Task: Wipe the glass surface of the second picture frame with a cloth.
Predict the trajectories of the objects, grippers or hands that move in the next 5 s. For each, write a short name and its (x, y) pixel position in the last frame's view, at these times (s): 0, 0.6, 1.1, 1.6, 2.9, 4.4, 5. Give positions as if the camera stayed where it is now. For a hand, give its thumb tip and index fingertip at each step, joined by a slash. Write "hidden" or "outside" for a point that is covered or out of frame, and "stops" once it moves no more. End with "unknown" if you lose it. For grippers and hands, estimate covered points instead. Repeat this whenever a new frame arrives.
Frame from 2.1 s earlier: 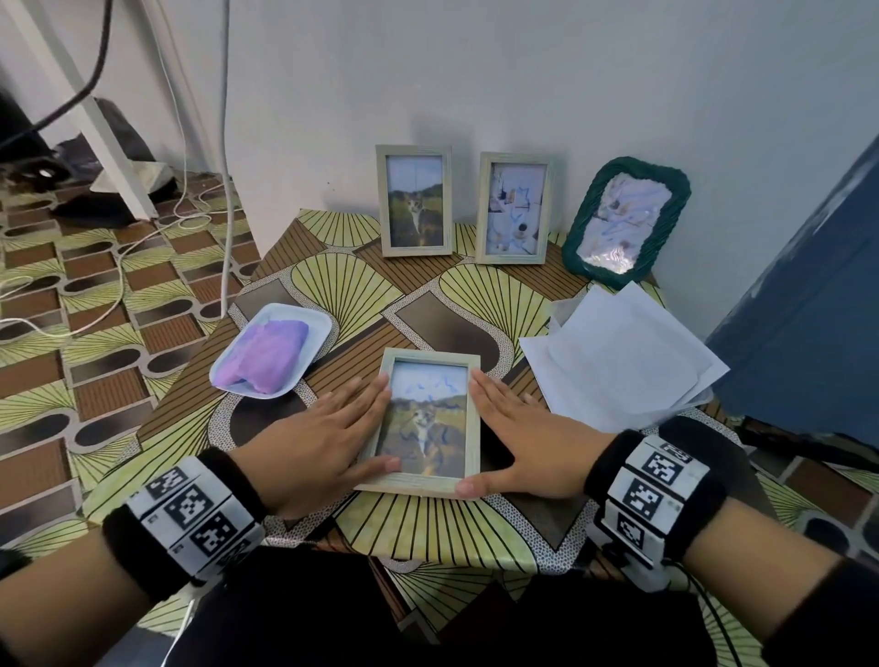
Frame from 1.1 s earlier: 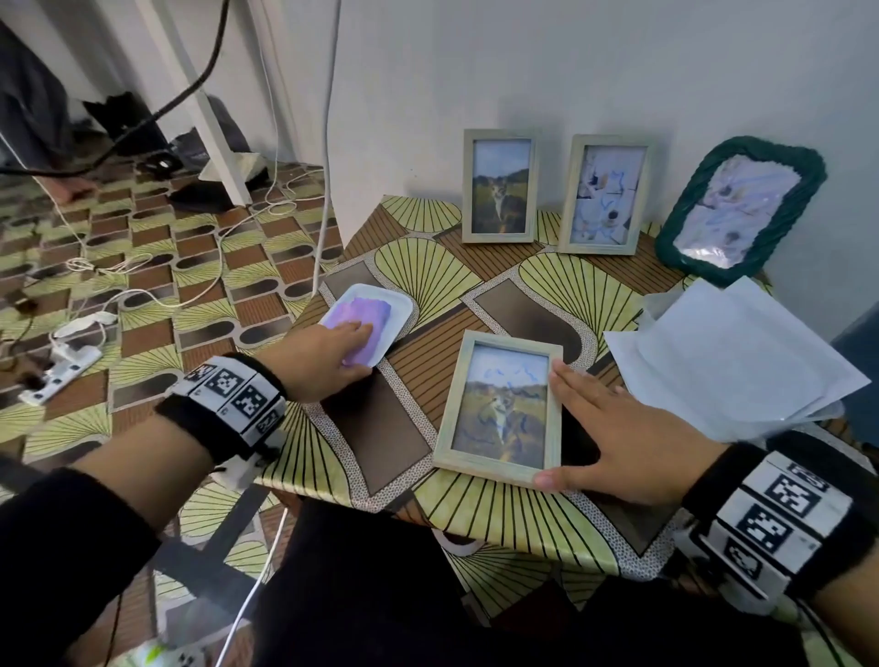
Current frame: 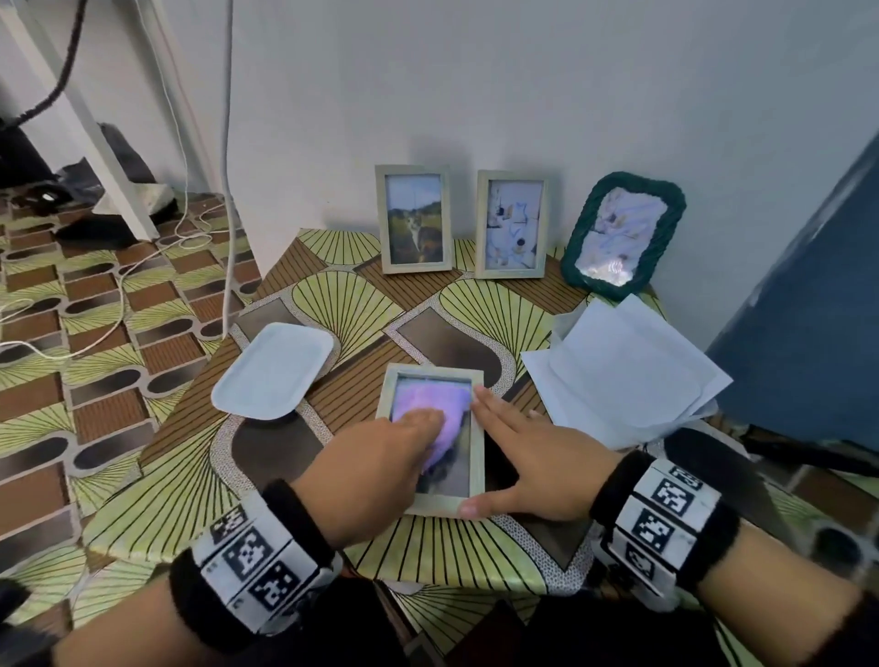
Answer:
purple cloth: (430, 417) (426, 434) (419, 424) (428, 410) (435, 410) (449, 407) (422, 457)
left hand: (431, 443)/(448, 412) (397, 398)/(404, 354) (395, 499)/(400, 380) (400, 496)/(397, 378) stops
right hand: (461, 510)/(470, 390) (460, 436)/(464, 389) (398, 452)/(433, 420) (429, 445)/(420, 397) (468, 421)/(414, 402) (476, 414)/(426, 405) (454, 484)/(397, 477)

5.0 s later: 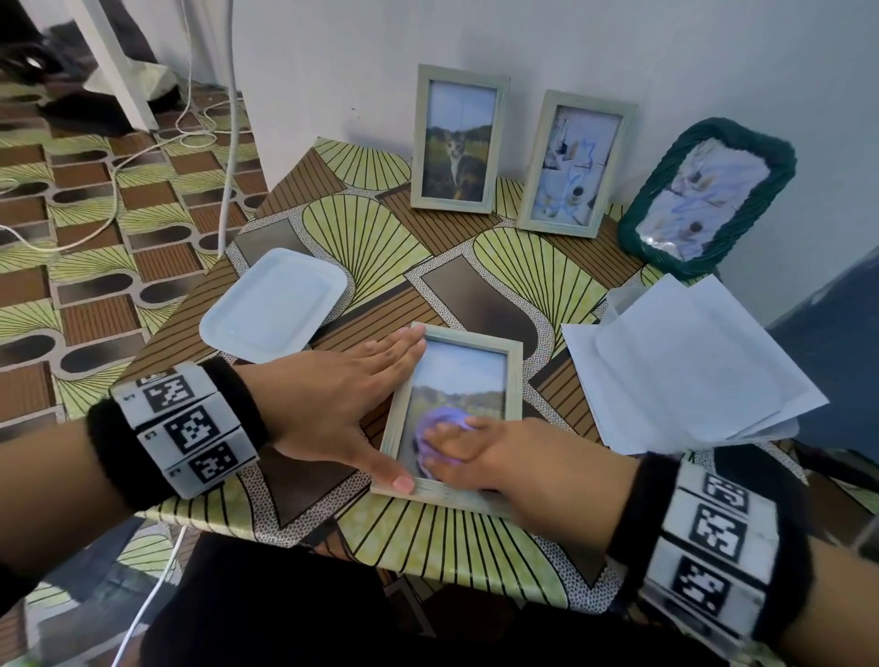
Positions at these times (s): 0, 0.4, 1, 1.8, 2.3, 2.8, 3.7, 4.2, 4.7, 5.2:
purple cloth: (441, 435) (478, 421) (444, 395) (473, 391) (471, 382) (559, 404) (480, 360) (436, 450) (474, 496) (511, 422)
left hand: (414, 485)/(426, 333) (412, 485)/(428, 334) (416, 485)/(429, 334) (410, 484)/(426, 336) (410, 485)/(431, 336) (521, 418)/(501, 370) (398, 338)/(446, 336) (387, 499)/(444, 403) (383, 471)/(469, 459) (428, 402)/(507, 380)
right hand: (475, 471)/(409, 453) (499, 421)/(461, 414) (463, 411)/(422, 402) (493, 405)/(454, 382) (451, 388)/(424, 347) (523, 483)/(536, 366) (547, 431)/(537, 370) (487, 516)/(509, 366) stops

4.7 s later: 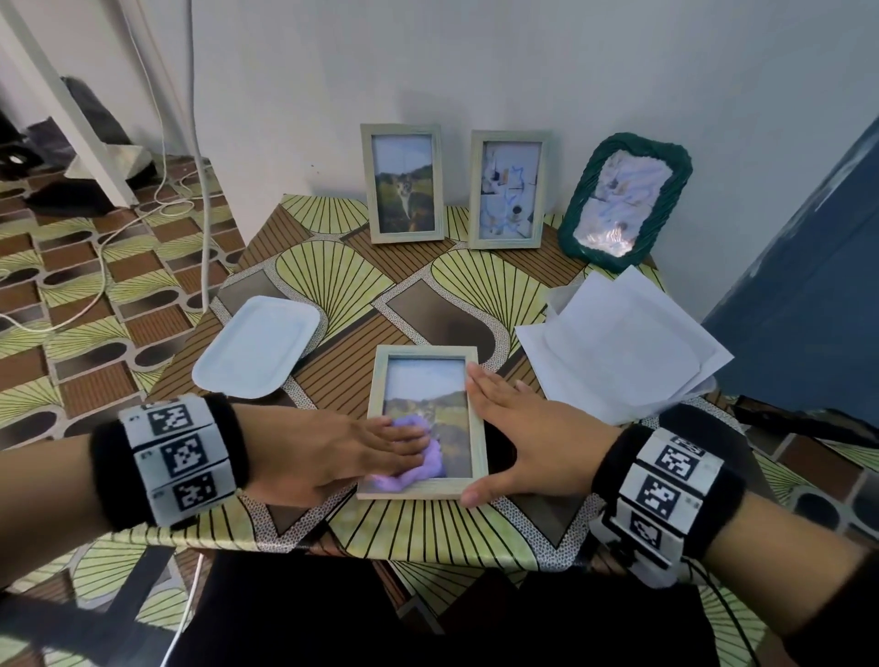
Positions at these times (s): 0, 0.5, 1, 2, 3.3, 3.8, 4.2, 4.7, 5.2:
pale wooden frame with cat photo: (424, 421) (424, 421) (424, 421) (424, 421) (440, 346) (442, 345) (420, 319) (356, 224) (317, 182)
purple cloth: (409, 458) (442, 401) (398, 371) (251, 335) stops
left hand: (363, 472)/(436, 451) (399, 410)/(466, 381) (363, 383)/(397, 365) (367, 374)/(365, 354) (378, 339)/(396, 342) (376, 342)/(392, 324) (355, 326)/(359, 264) (307, 241)/(277, 127) (280, 167)/(249, 111)
right hand: (461, 499)/(464, 372) (457, 496)/(461, 372) (450, 496)/(462, 366) (452, 399)/(472, 329) (501, 330)/(492, 327) (491, 348)/(485, 329) (471, 298)/(484, 275) (395, 221)/(399, 131) (348, 181)/(351, 108)

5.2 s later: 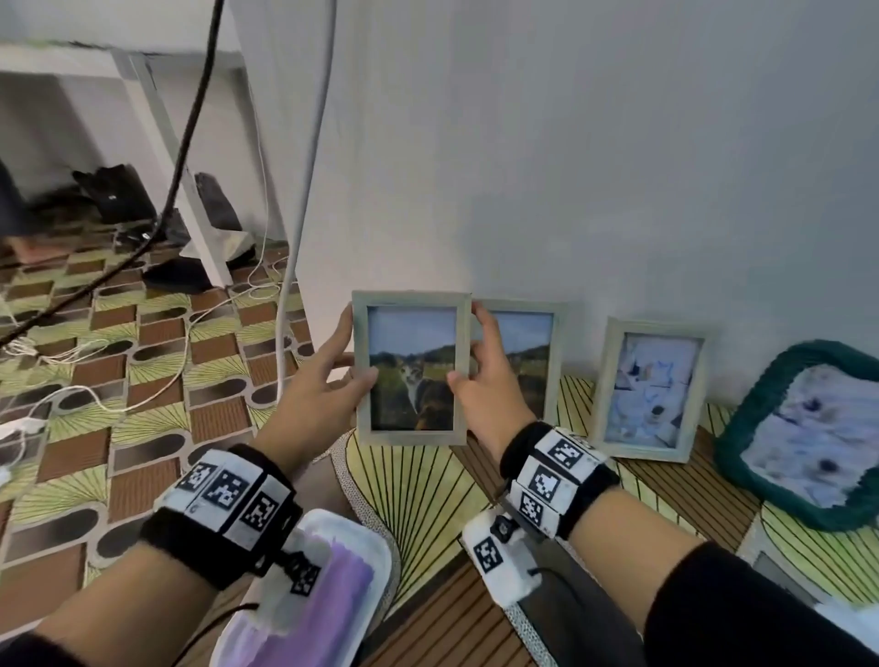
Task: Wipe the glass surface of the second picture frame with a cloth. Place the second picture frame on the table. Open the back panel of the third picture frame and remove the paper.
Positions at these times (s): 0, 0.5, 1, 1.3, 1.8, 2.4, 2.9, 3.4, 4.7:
pale wooden frame with cat photo: (412, 369) (395, 356) (393, 363) stops
pale wooden frame with scribbled white picture: (651, 391) (651, 391) (651, 391) (651, 391) (650, 390) (635, 388) (636, 425) (585, 485) (529, 614)
left hand: (373, 363)/(348, 297) (373, 356)/(342, 298) (375, 364)/(339, 314) (388, 351)/(357, 310) (615, 355)/(602, 316) (621, 385)/(605, 336) (604, 468)/(598, 366) (546, 525)/(544, 441) outside/(496, 565)
right hand: (450, 375)/(467, 296) (431, 365)/(443, 286) (421, 364)/(445, 295) (439, 356)/(465, 301) (726, 344)/(729, 323) (698, 406)/(682, 381) (750, 479)/(729, 421) (701, 562)/(677, 493) outside/(633, 663)

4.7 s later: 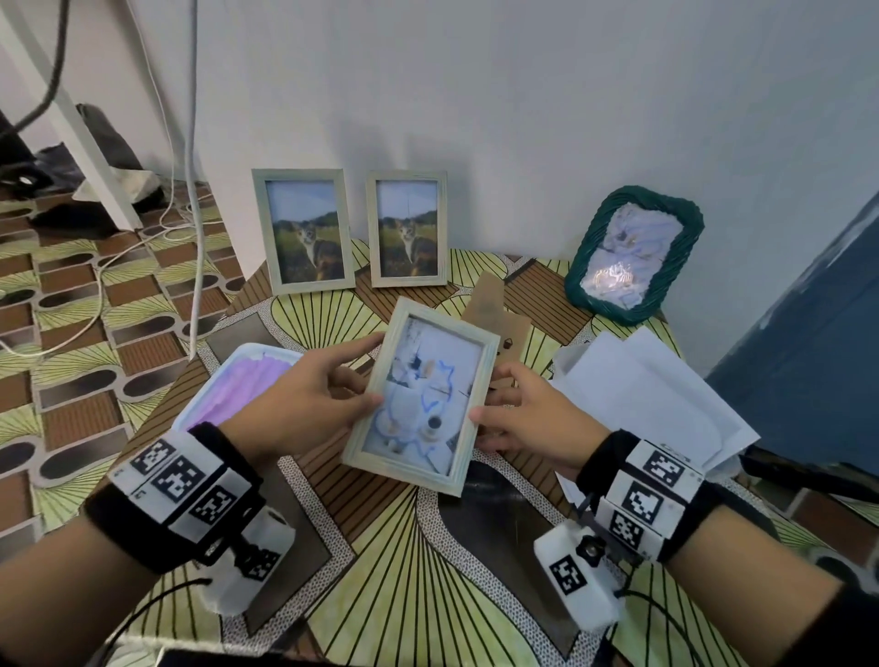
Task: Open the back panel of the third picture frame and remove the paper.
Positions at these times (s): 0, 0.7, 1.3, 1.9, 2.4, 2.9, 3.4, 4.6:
pale wooden frame with scribbled white picture: (423, 395) (404, 386) (407, 450) (423, 459) (436, 460) (426, 465) stops
left hand: (379, 393)/(381, 329) (381, 358)/(421, 334) (387, 506)/(400, 476) (375, 437)/(385, 419) (396, 433)/(397, 390) (387, 451)/(392, 383) (380, 420)/(392, 377) (361, 556)/(375, 520)
right hand: (470, 417)/(478, 384) (484, 326)/(465, 333) (454, 496)/(463, 425) (501, 443)/(462, 413) (481, 418)/(465, 390) (459, 453)/(462, 400) (458, 439)/(465, 412) (459, 418)/(436, 396)

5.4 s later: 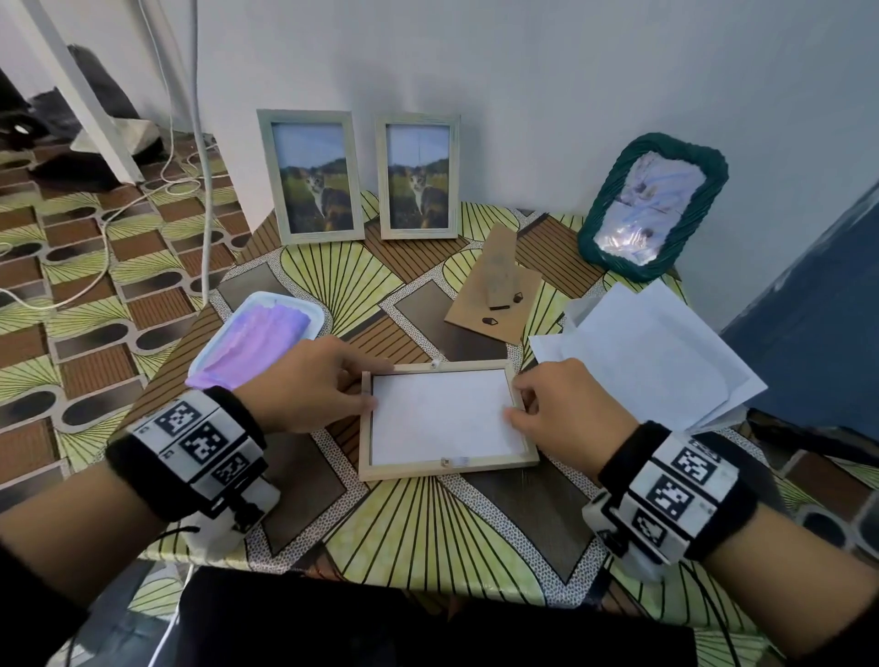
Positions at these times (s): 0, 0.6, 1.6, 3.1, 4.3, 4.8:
pale wooden frame with scribbled white picture: (446, 418) (446, 418) (428, 426) (450, 413) stops
left hand: (377, 400)/(397, 367) (370, 393)/(397, 363) (361, 417)/(376, 398) (443, 393)/(416, 349) (440, 410)/(417, 349) (437, 426)/(415, 351)
right hand: (504, 404)/(539, 417) (521, 386)/(520, 400) (494, 404)/(505, 398) (472, 400)/(493, 357) (472, 397)/(492, 353) (463, 411)/(492, 359)

